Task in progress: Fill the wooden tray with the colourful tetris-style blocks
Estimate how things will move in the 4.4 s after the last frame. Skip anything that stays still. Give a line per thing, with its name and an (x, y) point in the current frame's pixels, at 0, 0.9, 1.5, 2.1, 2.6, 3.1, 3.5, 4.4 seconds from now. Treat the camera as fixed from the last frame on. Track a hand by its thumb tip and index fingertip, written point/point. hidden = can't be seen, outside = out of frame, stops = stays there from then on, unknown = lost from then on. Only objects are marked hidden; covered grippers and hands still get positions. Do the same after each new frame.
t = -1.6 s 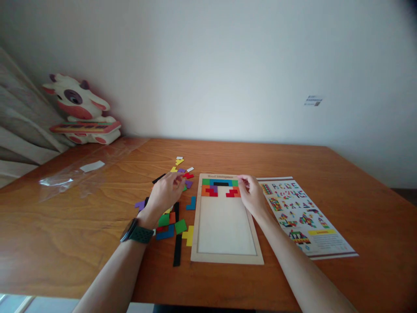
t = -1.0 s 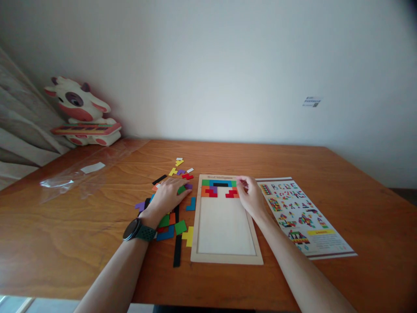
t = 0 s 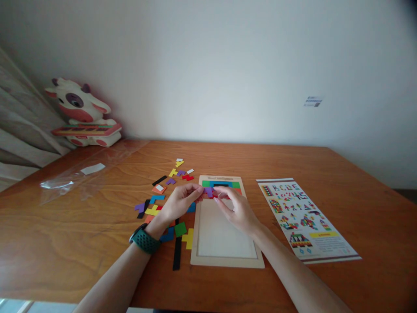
purple zigzag block: (209, 190) (220, 191) (226, 191) stops
green square block: (176, 195) (176, 195) (176, 195) (176, 195) (176, 195) (176, 195) (175, 195) (190, 195)
left hand: (204, 189)/(205, 195) (210, 206)/(212, 209) (210, 207)/(212, 209) (210, 207)/(213, 209) (209, 207)/(213, 209) (184, 182)/(184, 183) (181, 196)/(175, 191) (197, 199)/(191, 199)
right hand: (217, 200)/(213, 190) (233, 189)/(225, 186) (224, 193)/(222, 194) (228, 195)/(225, 191) (228, 193)/(227, 188) (230, 189)/(230, 188) (230, 189)/(230, 187) (228, 191)/(229, 184)

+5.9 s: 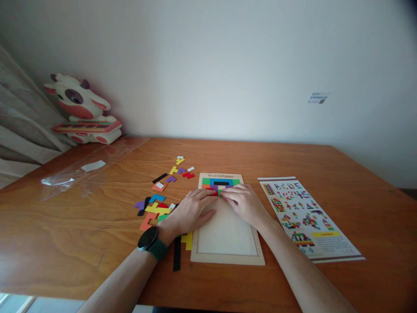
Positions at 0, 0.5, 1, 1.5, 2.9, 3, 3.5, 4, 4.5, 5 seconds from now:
green square block: (180, 229) (180, 229) (180, 229) (180, 229) (182, 231) (182, 232) (233, 183) (222, 196) stops
left hand: (214, 211)/(221, 201) (214, 210)/(220, 203) (213, 209)/(219, 200) (189, 185)/(193, 182) (115, 168)/(121, 168) (114, 169)/(120, 169) (111, 171)/(121, 172) (110, 171)/(121, 172) (114, 171)/(125, 173) (116, 169)/(127, 172)
right hand: (224, 197)/(218, 197) (224, 193)/(221, 191) (239, 178)/(232, 182) (213, 199)/(214, 203) (180, 239)/(183, 225) (180, 238)/(182, 227) (233, 188)/(228, 186) (226, 199)/(222, 201) (227, 193)/(223, 189) (240, 180)/(239, 177)

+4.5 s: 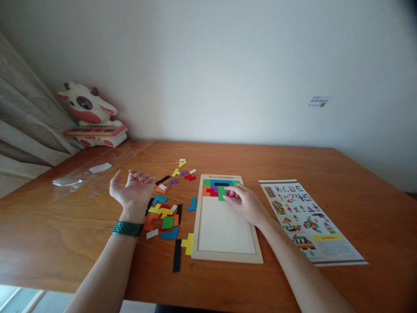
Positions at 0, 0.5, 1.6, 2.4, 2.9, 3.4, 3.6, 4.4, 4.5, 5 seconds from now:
black bar block: (162, 180) (162, 180) hidden (176, 182) (179, 182) (178, 182) (180, 181) (182, 186) stops
purple zigzag block: (173, 181) (173, 181) (173, 181) (183, 185) (190, 184) stops
left hand: (121, 172)/(130, 175) (122, 171)/(132, 174) (172, 184)/(175, 179) (179, 185)/(180, 180) (176, 186)/(177, 181) (175, 187)/(179, 182) (177, 185)/(181, 180) (186, 188)/(188, 186) (187, 188)/(186, 187) (172, 191)/(170, 193)
right hand: (227, 195)/(224, 191) (240, 182)/(239, 179) (255, 177)/(258, 178) (253, 176)/(257, 178) stops

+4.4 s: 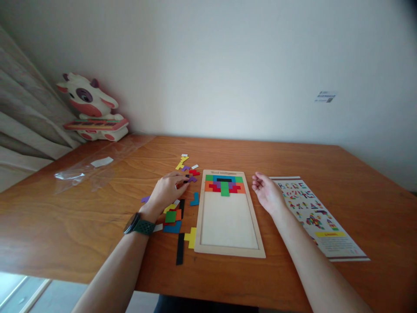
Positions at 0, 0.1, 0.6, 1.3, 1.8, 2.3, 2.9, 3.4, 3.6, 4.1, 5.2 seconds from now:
yellow T-shaped block: (170, 207) (170, 207) (170, 207) (170, 207) (171, 202) (208, 184) (209, 194) (207, 196) stops
left hand: (189, 183)/(191, 181) (190, 183)/(189, 182) (175, 186)/(173, 187) (161, 210)/(168, 200) (167, 207)/(169, 200) (206, 186)/(205, 192) (206, 195)/(210, 188) (205, 196)/(207, 190) (202, 194)/(205, 189) (201, 191)/(205, 190) (141, 213)/(141, 206)
right hand: (255, 173)/(258, 175) (254, 173)/(258, 174) (254, 173)/(258, 175) (254, 175)/(256, 176) (251, 175)/(255, 175) (234, 184)/(233, 181) (215, 199)/(212, 190) (212, 206)/(209, 201) (212, 206)/(209, 202) (216, 202)/(211, 189) (224, 192)/(220, 188)

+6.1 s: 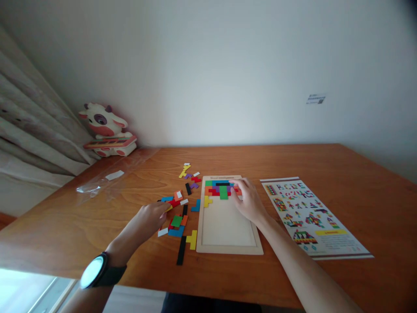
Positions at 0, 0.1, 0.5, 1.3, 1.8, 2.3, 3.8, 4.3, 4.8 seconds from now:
yellow T-shaped block: (169, 208) (175, 207) (206, 200) (221, 205) (217, 192) (238, 185) (240, 200) stops
left hand: (162, 212)/(170, 212) (162, 211)/(170, 209) (200, 199)/(203, 198) (215, 201)/(221, 201) (215, 194)/(216, 188) (208, 193)/(210, 192) (204, 192)/(205, 191) (192, 191)/(193, 181) (199, 191)/(198, 186)
right hand: (233, 189)/(228, 183) (234, 188)/(229, 182) (235, 183)/(233, 180) (223, 202)/(218, 197) (221, 196)/(219, 190) (238, 183)/(238, 182) (239, 190)/(245, 196) (240, 187)/(243, 188) (238, 186)/(242, 187)

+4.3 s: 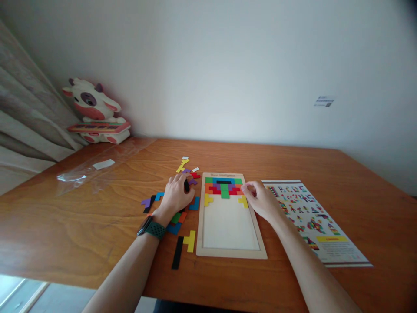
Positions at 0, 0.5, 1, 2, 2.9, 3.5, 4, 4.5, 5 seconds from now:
black bar block: (186, 186) (190, 187) (194, 192) (194, 192) (194, 192) (194, 192) hidden hidden hidden
purple zigzag block: (193, 182) (193, 182) (188, 181) (219, 199) (238, 185) (249, 179) (251, 186) stops
orange L-shaped block: (183, 217) (183, 217) (183, 217) (183, 217) (183, 217) (182, 210) (197, 199) (217, 201) (210, 202)
left hand: (191, 187)/(193, 176) (198, 188)/(197, 183) (191, 180)/(193, 180) (218, 194)/(216, 194) (181, 217)/(183, 210) (180, 211)/(179, 210) (200, 192)/(196, 190) (215, 194)/(211, 193) (213, 193)/(210, 194)
right hand: (243, 187)/(244, 188) (240, 186)/(243, 187) (242, 185)/(244, 187) (220, 204)/(216, 198) (237, 188)/(236, 184) (250, 180)/(249, 179) (253, 186)/(252, 187) (216, 208)/(215, 189) (211, 211)/(213, 198)

